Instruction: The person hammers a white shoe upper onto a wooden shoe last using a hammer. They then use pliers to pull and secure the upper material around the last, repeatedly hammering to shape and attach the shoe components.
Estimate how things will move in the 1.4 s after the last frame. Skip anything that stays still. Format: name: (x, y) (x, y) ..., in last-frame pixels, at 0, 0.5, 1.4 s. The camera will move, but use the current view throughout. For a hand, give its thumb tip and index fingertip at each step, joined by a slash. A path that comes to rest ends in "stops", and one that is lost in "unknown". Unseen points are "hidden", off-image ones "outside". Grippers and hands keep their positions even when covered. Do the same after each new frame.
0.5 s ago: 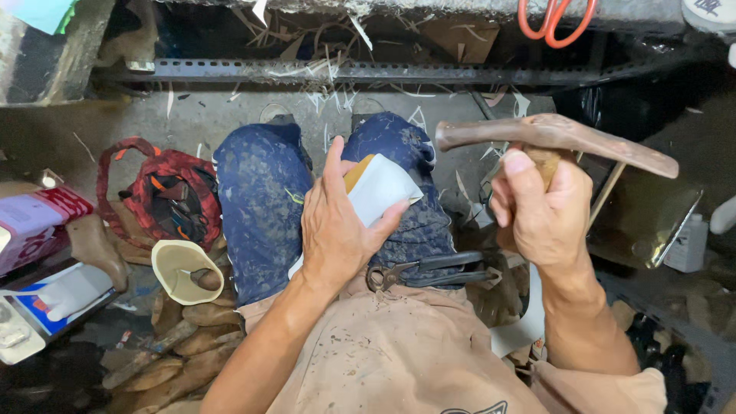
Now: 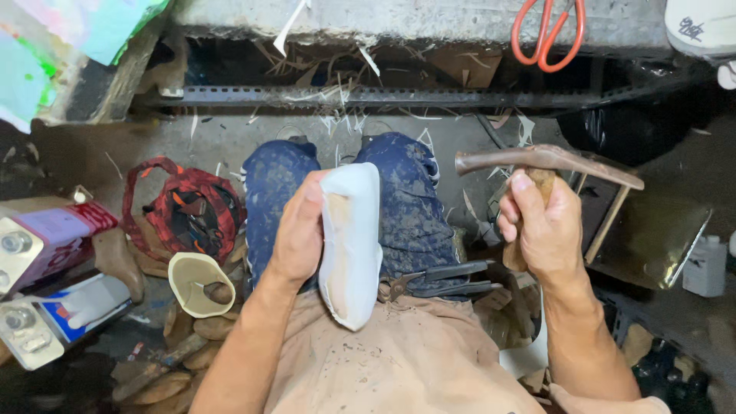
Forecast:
white shoe upper on wooden last: (351, 244) (336, 255) (339, 236)
wooden-handled cobbler's hammer: (541, 181) (619, 293) (475, 5)
left hand: (313, 189)/(345, 183) (315, 219)/(337, 192) (344, 171)/(330, 166)
right hand: (519, 173)/(517, 203) (707, 294)/(649, 317) (430, 168)/(431, 157)

